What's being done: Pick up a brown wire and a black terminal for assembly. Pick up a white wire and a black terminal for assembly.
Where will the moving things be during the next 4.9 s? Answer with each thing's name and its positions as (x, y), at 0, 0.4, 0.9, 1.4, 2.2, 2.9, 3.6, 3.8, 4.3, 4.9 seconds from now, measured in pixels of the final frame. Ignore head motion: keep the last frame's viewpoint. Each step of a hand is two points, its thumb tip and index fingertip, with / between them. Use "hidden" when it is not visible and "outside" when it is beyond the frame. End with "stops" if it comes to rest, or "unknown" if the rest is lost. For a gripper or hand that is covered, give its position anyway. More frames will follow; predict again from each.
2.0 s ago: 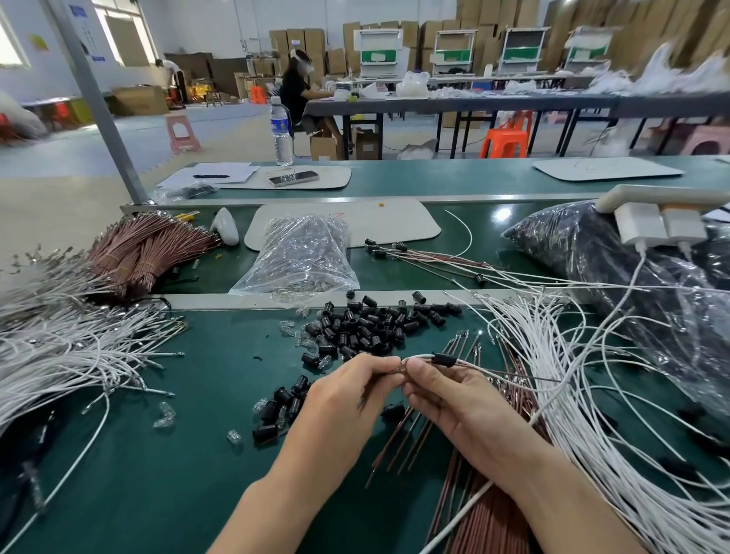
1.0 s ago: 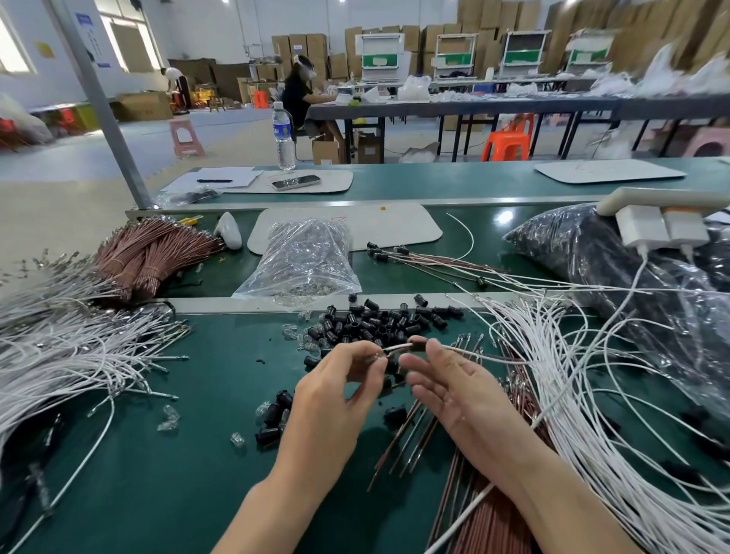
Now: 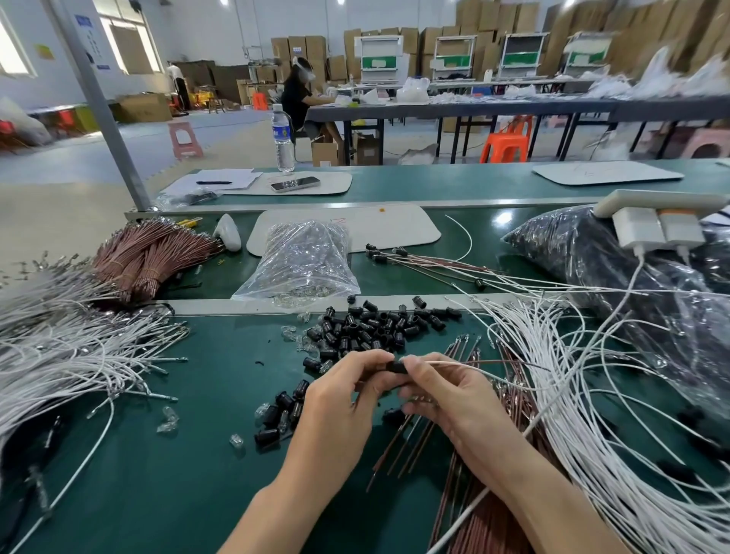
white and brown wire pair with black terminal: (445, 363) (445, 364) (448, 363) (399, 311) (470, 265) hidden hidden hidden hidden hidden
brown wire with metal tip: hidden hidden hidden hidden hidden (442, 367) (363, 332) (366, 340) (361, 341) (355, 344)
black cylindrical terminal: hidden hidden hidden hidden hidden (436, 324) (456, 326) (448, 332) (445, 334) (431, 344)
left hand: (384, 378)/(399, 364) (401, 379)/(392, 374) (385, 364)/(390, 369) (299, 316)/(303, 315) (445, 374)/(427, 363) (403, 387)/(411, 376) (337, 336)/(343, 332) (349, 337)/(352, 339) (348, 342)/(350, 343) (346, 344)/(349, 348)
right hand: (408, 357)/(394, 364) (407, 361)/(396, 360) (412, 355)/(396, 364) (492, 308)/(470, 300) (502, 267)/(490, 270) (433, 322)/(439, 317) (459, 331)/(441, 326) (449, 340)/(440, 325) (449, 343)/(441, 327) (432, 354)/(427, 335)

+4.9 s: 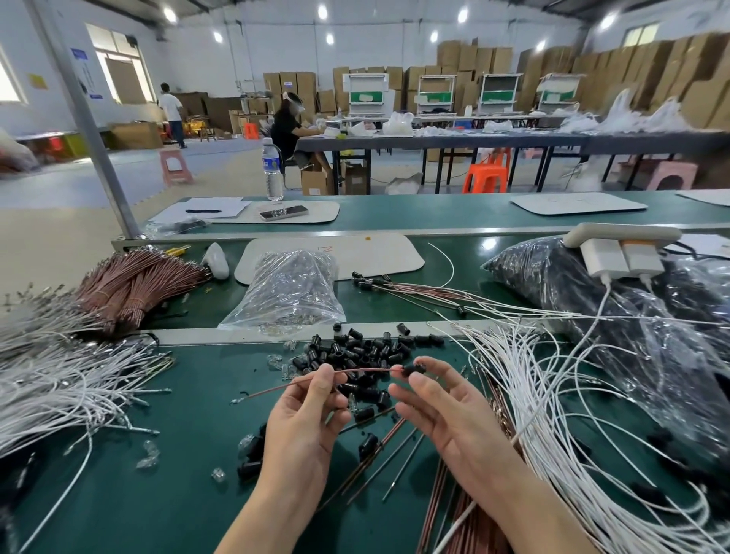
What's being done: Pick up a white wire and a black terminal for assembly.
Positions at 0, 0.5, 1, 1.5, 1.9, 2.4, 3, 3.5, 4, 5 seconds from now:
brown wire with metal tip: (340, 371) (357, 384) (389, 399) (383, 393) (381, 380) (489, 351) (575, 355) (487, 356) (474, 365) (463, 361)
black cylindrical terminal: (413, 370) (433, 391) (420, 389) (407, 387) (402, 380) (478, 351) (583, 347) (497, 350) (484, 357) (448, 365)
long white wire: hidden hidden hidden hidden hidden hidden (505, 345) (376, 319) (305, 411) (307, 417)
left hand: (331, 372)/(334, 375) (349, 378)/(354, 386) (381, 391)/(391, 404) (386, 394)/(390, 408) (369, 386)/(372, 379) (393, 399)/(386, 382) (488, 362)/(498, 355) (310, 345)/(310, 344) (355, 419)/(364, 396) (371, 411)/(370, 419)
right hand: (414, 380)/(409, 361) (402, 389)/(390, 366) (410, 372)/(379, 373) (385, 387)/(361, 368) (413, 373)/(393, 364) (493, 349)/(469, 335) (605, 335)/(582, 322) (504, 345)/(485, 338) (486, 357)/(482, 337) (452, 372)/(441, 352)

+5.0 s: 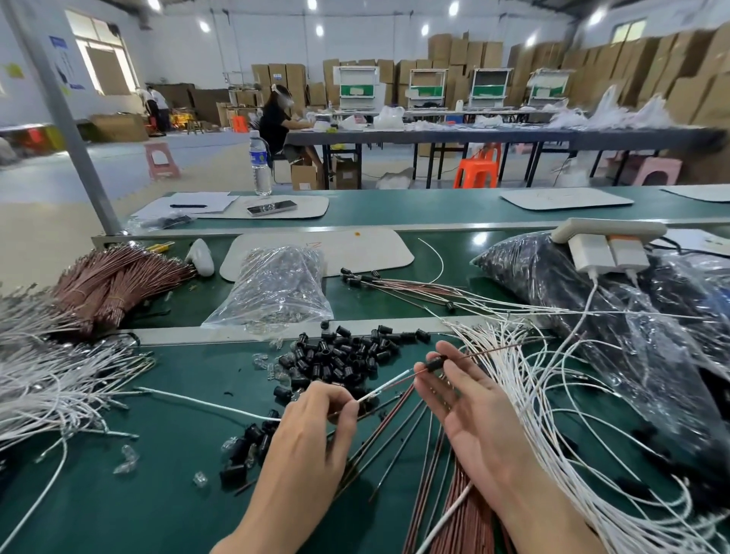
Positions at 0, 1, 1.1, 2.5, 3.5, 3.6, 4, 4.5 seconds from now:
brown wire with metal tip: (451, 359) (427, 369) (427, 369) (406, 382) (405, 382) (405, 385) (406, 385) (413, 391)
black cylindrical terminal: (436, 363) (418, 372) (418, 371) (393, 390) (387, 394) (386, 397) (385, 394) (374, 403)
long white wire: (291, 419) (292, 424) (292, 424) (275, 435) (276, 446) stops
left hand: (357, 412)/(356, 419) (359, 414)/(356, 423) (357, 412)/(356, 422) (364, 418)/(362, 415) (375, 416)/(369, 420) (374, 415)/(370, 417) (366, 409)/(365, 404) (371, 413)/(374, 398)
right hand: (440, 370)/(429, 350) (427, 373)/(413, 355) (427, 373)/(414, 352) (401, 387)/(378, 381) (394, 387)/(374, 385) (390, 391)/(371, 387) (390, 395)/(375, 378) (381, 403)/(377, 391)

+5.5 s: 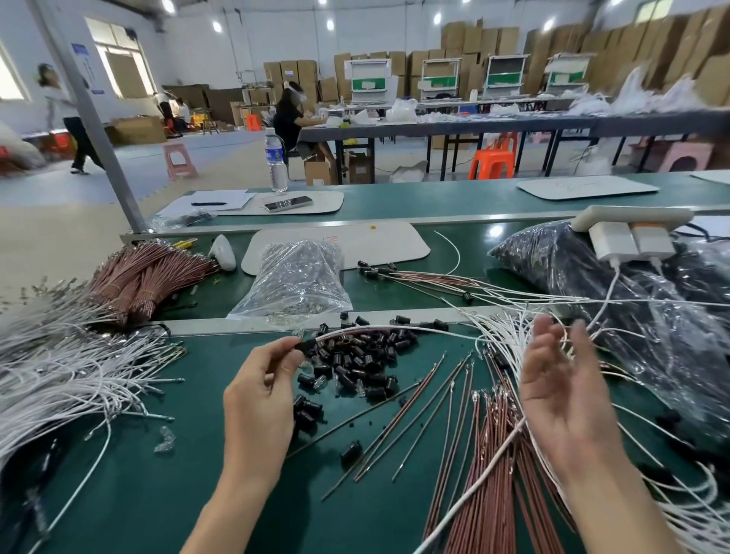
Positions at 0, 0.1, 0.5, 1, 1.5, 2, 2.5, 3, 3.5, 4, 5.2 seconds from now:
brown wire with metal tip: (382, 328) (381, 318) (460, 362) (458, 365) (462, 361) (460, 365) (455, 364) (454, 364) (458, 364) (471, 360) (469, 367)
black cylindrical terminal: (307, 346) (316, 343) (421, 368) (415, 371) (421, 371) (421, 375) (421, 374) (424, 374) (429, 375) (447, 365) (448, 367)
long white wire: (447, 334) (433, 307) (500, 366) (497, 367) (496, 362) (493, 366) (493, 353) (494, 347) (497, 348) (504, 346) (506, 356)
left hand: (298, 354)/(303, 344) (307, 352)/(314, 344) (379, 391)/(382, 376) (369, 385)/(379, 381) (382, 393)/(389, 393) (383, 392)/(390, 398) (375, 383)/(379, 406) (381, 385)/(388, 410) (390, 393)/(395, 408) (357, 378)/(362, 374) (392, 386)/(395, 367)
right hand: (575, 320)/(546, 317) (471, 342)/(440, 354) (438, 361)/(419, 355) (430, 362)/(413, 352) (434, 359)/(416, 353) (396, 384)/(396, 362) (396, 385)/(398, 359) (395, 384)/(401, 363) (391, 394)/(397, 360) (408, 382)/(413, 350) (415, 376)/(412, 347)

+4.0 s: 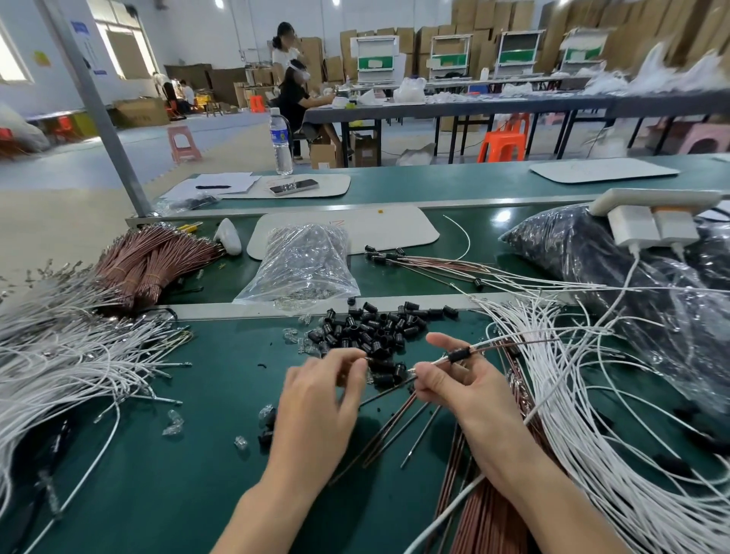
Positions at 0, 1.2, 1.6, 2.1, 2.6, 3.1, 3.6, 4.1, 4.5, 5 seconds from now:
brown wire with metal tip: (484, 348) (482, 356) (482, 358) (481, 360) (478, 362) (478, 366) (476, 366) (463, 353) (444, 357) (456, 363)
black cylindrical terminal: (459, 354) (459, 356) (459, 358) (458, 359) (458, 361) (456, 364) (452, 364) (428, 352) (408, 366) (396, 366)
long white wire: (519, 335) (521, 345) (521, 347) (518, 347) (515, 347) (512, 349) (510, 348) (490, 331) (485, 329) (493, 344)
small clear plastic insert: hidden (409, 363) (410, 365) (411, 367) (410, 371) (409, 372) (405, 371) (379, 365) (390, 372) hidden
left hand: (366, 365)/(370, 362) (403, 375)/(406, 356) (403, 376)/(409, 357) (402, 378)/(405, 359) (400, 383)/(406, 361) (405, 383)/(411, 361) (406, 384)/(408, 359) (386, 372)/(389, 360) (392, 378)/(397, 364) (385, 375)/(394, 356)
right hand: (418, 370)/(423, 338) (426, 364)/(422, 335) (425, 365)/(421, 340) (426, 366)/(420, 339) (425, 371)/(420, 346) (420, 370)/(423, 358) (418, 368)/(421, 357) (446, 342)/(410, 342) (418, 356)/(388, 354) (414, 363)/(402, 350)

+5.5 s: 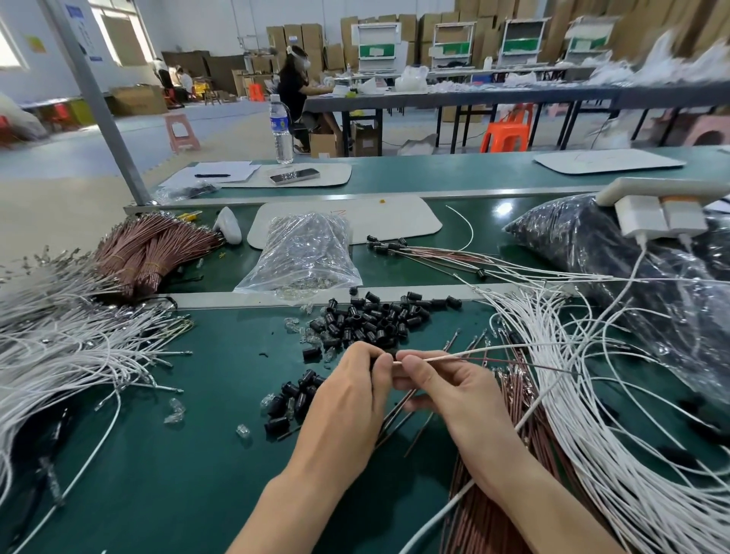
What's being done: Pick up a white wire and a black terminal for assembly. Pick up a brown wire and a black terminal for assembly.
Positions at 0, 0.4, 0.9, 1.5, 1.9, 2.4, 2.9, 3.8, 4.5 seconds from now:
brown wire with metal tip: (473, 360) (474, 355) (380, 317) (460, 247) hidden hidden hidden hidden hidden
black cylindrical terminal: (358, 340) (323, 328) (278, 313) (390, 236) hidden hidden hidden hidden hidden
long white wire: (506, 346) (509, 344) (447, 317) (538, 263) hidden hidden hidden hidden hidden
brown wire with metal tip: hidden hidden hidden hidden hidden hidden (445, 364) (312, 314) (332, 323)
left hand: (391, 358)/(391, 373) (383, 355)/(386, 373) (269, 309)/(287, 308) (380, 210)/(365, 220) (473, 363)/(440, 381) (469, 411)/(465, 406) (436, 345)/(435, 365) (291, 310)/(295, 314) (304, 316)/(312, 325)
right hand: (408, 359)/(395, 351) (420, 352)/(402, 353) (475, 317)/(461, 305) (508, 254)/(496, 259) (520, 288)/(512, 277) (516, 327)/(502, 306) (499, 319)/(493, 288) (405, 320)/(416, 310) (424, 321)/(416, 311)

